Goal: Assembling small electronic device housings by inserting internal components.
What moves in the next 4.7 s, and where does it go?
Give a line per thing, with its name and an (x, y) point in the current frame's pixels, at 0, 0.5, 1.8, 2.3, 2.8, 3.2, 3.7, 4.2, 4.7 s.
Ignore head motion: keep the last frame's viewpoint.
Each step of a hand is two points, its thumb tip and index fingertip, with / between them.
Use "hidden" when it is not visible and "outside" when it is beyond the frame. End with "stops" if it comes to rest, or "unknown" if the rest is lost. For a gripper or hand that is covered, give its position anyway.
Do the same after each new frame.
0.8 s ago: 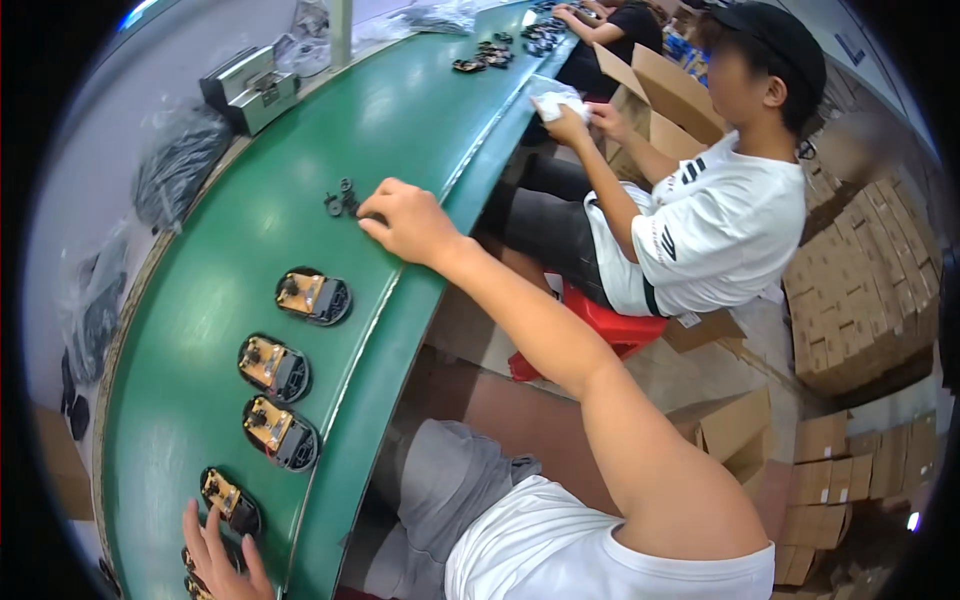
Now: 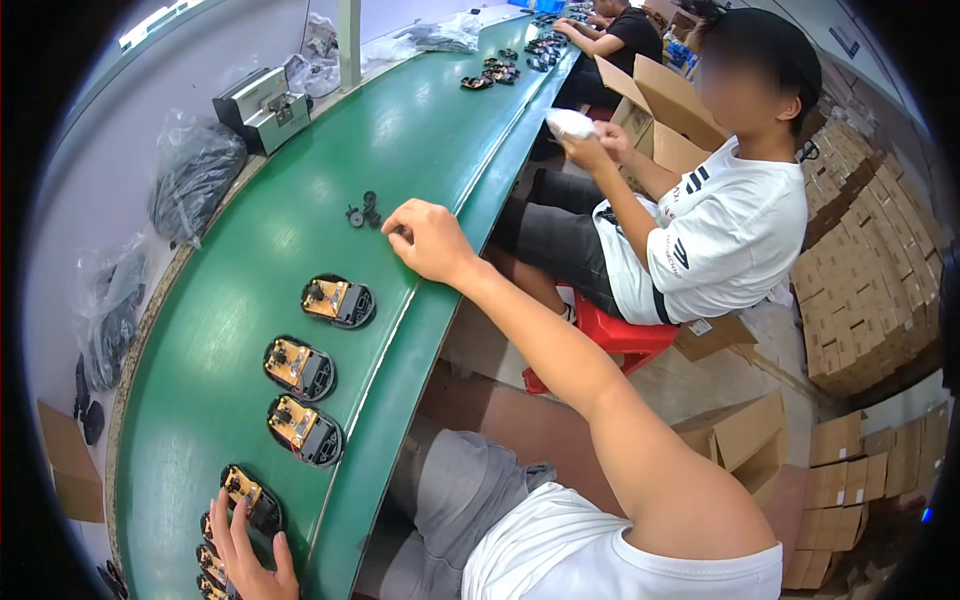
black scroll wheel: (396, 231) (402, 216) (233, 490) (228, 484) (236, 490) (237, 492) (237, 501) (237, 499) (234, 509)
left hand: (274, 533)/(238, 501) (242, 532)/(233, 507) (251, 491)/(231, 482) (252, 486)/(235, 477) (253, 487)/(236, 478) (250, 496)/(236, 489) (252, 499)/(239, 501) (243, 496)/(234, 493) (243, 500)/(237, 504)
right hand: (395, 236)/(389, 231) (399, 225)/(395, 218) (251, 481)/(233, 471) (238, 474)/(217, 466) (248, 483)/(243, 469) (253, 484)/(241, 471) (255, 488)/(242, 485) (251, 473)/(235, 466) (251, 488)/(235, 481)

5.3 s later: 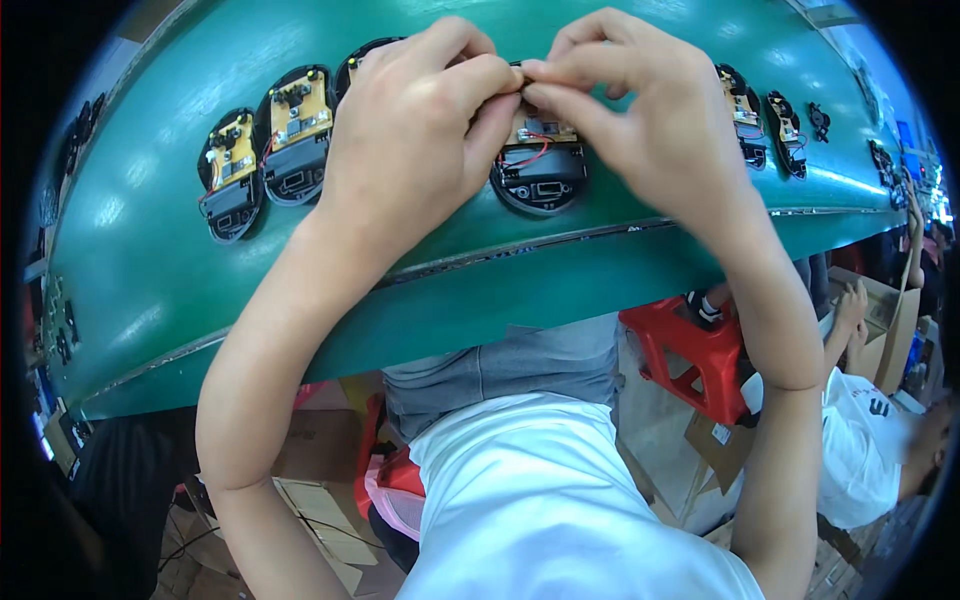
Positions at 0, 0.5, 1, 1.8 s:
black scroll wheel: (525, 87) (569, 86) (569, 86) hidden
bunch of black scroll wheels: (818, 120) (818, 120) (764, 84) (478, 20)
left hand: (499, 102)/(507, 75) (289, 110)/(309, 75) (302, 119)/(315, 82) (387, 47)/outside
right hand: (550, 87)/(562, 81) (822, 140)/(832, 126) (810, 88)/(811, 98) outside/(390, 37)

